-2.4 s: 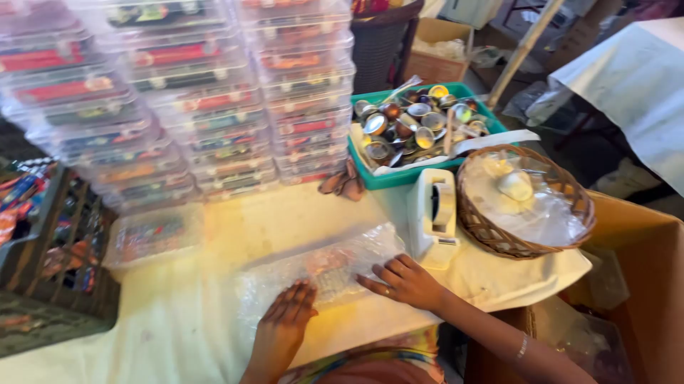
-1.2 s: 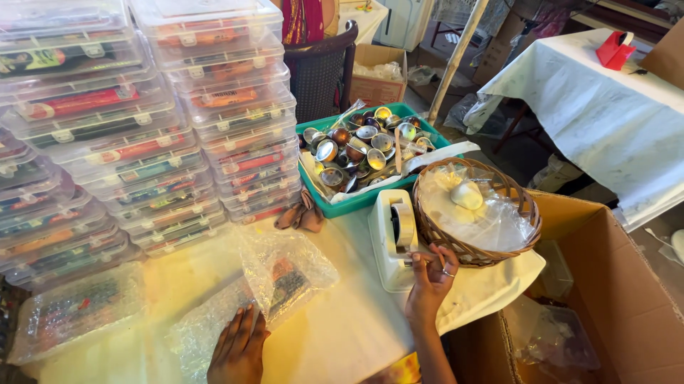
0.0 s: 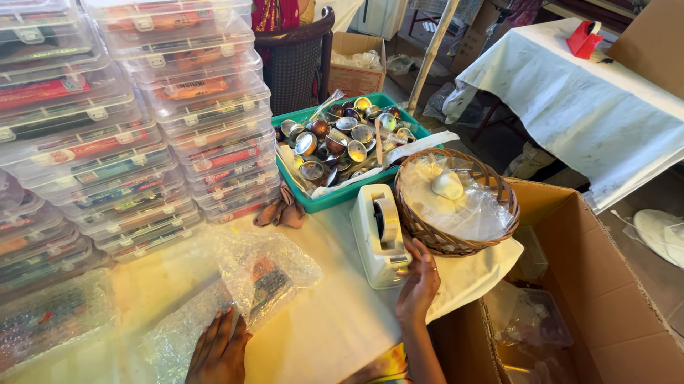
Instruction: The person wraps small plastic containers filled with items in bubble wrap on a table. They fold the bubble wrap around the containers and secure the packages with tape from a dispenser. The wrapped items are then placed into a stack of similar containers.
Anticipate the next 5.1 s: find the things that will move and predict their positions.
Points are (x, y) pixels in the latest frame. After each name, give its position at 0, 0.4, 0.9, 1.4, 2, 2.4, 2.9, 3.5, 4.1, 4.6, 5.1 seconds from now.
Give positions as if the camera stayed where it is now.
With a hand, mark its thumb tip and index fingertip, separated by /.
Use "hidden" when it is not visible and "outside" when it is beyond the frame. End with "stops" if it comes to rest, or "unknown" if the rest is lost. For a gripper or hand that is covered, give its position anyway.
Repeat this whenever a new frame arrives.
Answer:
bubble-wrapped plastic container: (244, 291) (243, 296) (236, 302) (224, 305) (231, 305) (227, 304) (225, 303) (231, 302) (230, 297) (253, 295) (240, 290)
left hand: (249, 338)/(241, 320) (251, 331)/(239, 319) (242, 336)/(251, 303) (240, 343)/(247, 307) (236, 343)/(238, 320) (237, 344)/(240, 322) (236, 346)/(240, 323) (233, 347)/(237, 323) (223, 343)/(230, 318) (216, 282)/(222, 266) (211, 305)/(214, 279)
right hand: (435, 258)/(417, 241) (398, 270)/(412, 252) (263, 367)/(253, 341) (211, 261)/(207, 247) (263, 301)/(244, 295) (267, 317)/(245, 296) (262, 324)/(252, 287) (275, 326)/(264, 272) (242, 290)/(239, 268) (303, 340)/(297, 336) (283, 352)/(252, 356)

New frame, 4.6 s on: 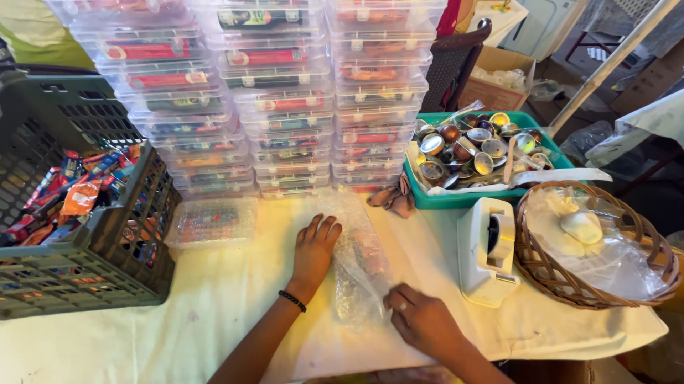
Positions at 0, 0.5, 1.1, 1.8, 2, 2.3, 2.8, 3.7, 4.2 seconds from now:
left hand: (328, 238)/(337, 227) (324, 254)/(333, 234) (326, 257)/(334, 236) (326, 256)/(333, 235) (327, 257)/(333, 236) (327, 257)/(333, 236) (348, 276)/(350, 253) (330, 314)/(357, 305) (361, 310)/(360, 299)
right hand: (395, 314)/(392, 307) (374, 316)/(348, 308) (378, 337)/(361, 323) (357, 310)/(377, 291) (375, 291)/(381, 283) (370, 287)/(387, 269) (376, 286)/(379, 278) (409, 310)/(383, 304) (381, 299)/(383, 292)

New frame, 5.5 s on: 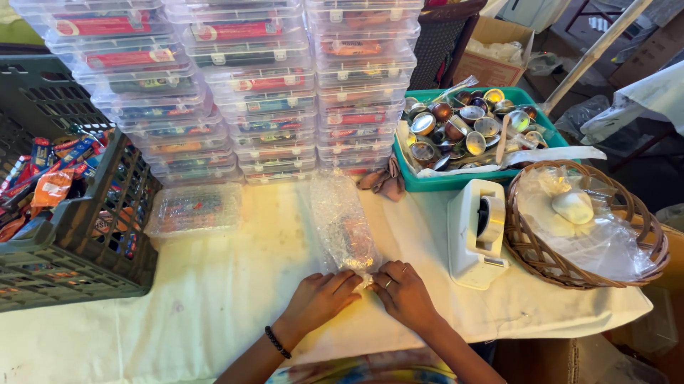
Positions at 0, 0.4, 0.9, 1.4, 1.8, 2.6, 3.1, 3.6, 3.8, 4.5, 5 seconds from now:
bubble-wrapped plastic container: (346, 228) (347, 231) (341, 230) (341, 227) (342, 225) (344, 227) (343, 227) (344, 228) (340, 226) (340, 224) (344, 203)
left hand: (359, 303)/(358, 281) (352, 290)/(356, 279) (353, 296)/(354, 277) (351, 291)/(355, 274) (352, 289)/(356, 273) (351, 291)/(355, 273) (350, 289)/(356, 271) (351, 287)/(352, 269) (348, 286)/(350, 270) (347, 274)/(318, 220) (339, 196)/(316, 187)
right hand: (375, 290)/(375, 281) (392, 276)/(394, 267) (454, 262)/(461, 254) (500, 257)/(499, 248) (497, 263)/(494, 264) (484, 274)/(479, 282) (485, 272)/(488, 276) (400, 314)/(398, 304) (362, 296)/(360, 286) (344, 236)/(358, 194) (362, 201)/(374, 165)

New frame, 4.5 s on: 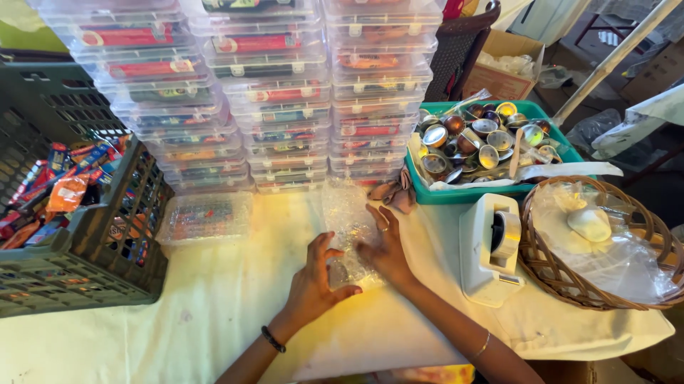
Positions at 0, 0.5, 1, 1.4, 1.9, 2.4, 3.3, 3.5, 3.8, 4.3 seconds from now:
bubble-wrapped plastic container: (352, 237) (356, 215) (370, 212) (382, 209) (384, 215) (363, 206) (362, 201) (362, 204) (363, 206) (359, 209)
left hand: (359, 287)/(330, 233) (351, 209)/(328, 199) (352, 192)/(359, 192) (360, 200)/(359, 185) (384, 186)/(382, 176) (363, 171)/(362, 161) (326, 161)/(347, 157) (351, 174)/(360, 166) (349, 174)/(347, 159) (353, 173)/(347, 165)
right hand: (354, 248)/(369, 207) (374, 214)/(386, 178) (388, 191)/(385, 179) (412, 171)/(395, 156) (427, 180)/(397, 150) (409, 171)/(372, 165) (368, 163)/(374, 155) (368, 167)/(368, 153) (380, 173)/(374, 165) (378, 179)/(369, 171)

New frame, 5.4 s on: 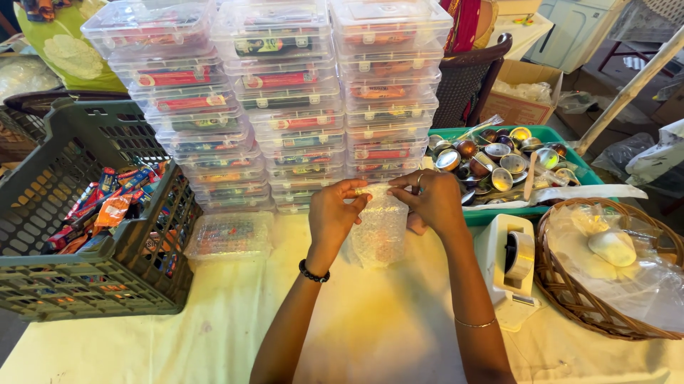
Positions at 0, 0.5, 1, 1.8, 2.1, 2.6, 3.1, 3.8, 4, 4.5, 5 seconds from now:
bubble-wrapped plastic container: (378, 226) (377, 228) (382, 232) (384, 233) (384, 234) (385, 234) (383, 231) (404, 247) (395, 241) (358, 235) (343, 237)
left hand: (371, 195)/(366, 182) (366, 198)/(365, 191) (381, 227)/(379, 198) (373, 238)/(366, 220) (373, 240)/(366, 222) (373, 239)/(367, 221) (373, 237)/(366, 220) (397, 267)/(395, 253) (394, 267)/(392, 254) (344, 240)/(330, 220) (308, 240)/(324, 218)
right hand: (391, 193)/(394, 181) (393, 199)/(393, 185) (401, 201)/(401, 199) (566, 301)/(556, 283) (573, 305)/(568, 293) (599, 347)/(576, 303) (525, 309)/(548, 299) (425, 264)/(441, 221) (405, 247)/(412, 213) (382, 257)/(388, 249) (369, 270)/(365, 242)

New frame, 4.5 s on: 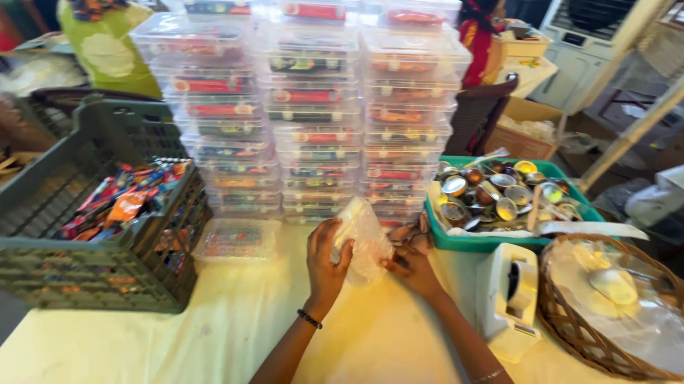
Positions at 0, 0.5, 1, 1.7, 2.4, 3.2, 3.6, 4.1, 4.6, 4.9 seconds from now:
bubble-wrapped plastic container: (362, 240) (345, 242) (236, 229) (220, 234) stops
clear plastic container with orange packets: (413, 15) (413, 15) (413, 15) (413, 15) (413, 15) (417, 4) (419, 1) (410, 136) (401, 266) (404, 265)
left hand: (350, 242)/(339, 222) (314, 240)/(330, 222) (397, 302)/(401, 292) (398, 301)/(397, 292) (396, 300)/(397, 297) (389, 299)/(391, 297) (389, 300)/(391, 297) (349, 244)/(374, 245) (377, 278)/(375, 252) (359, 257)/(377, 252)
right hand: (383, 263)/(389, 257) (371, 273)/(369, 248) (267, 269)/(252, 245) (269, 231)/(250, 210) (226, 48)/(210, 19) unknown

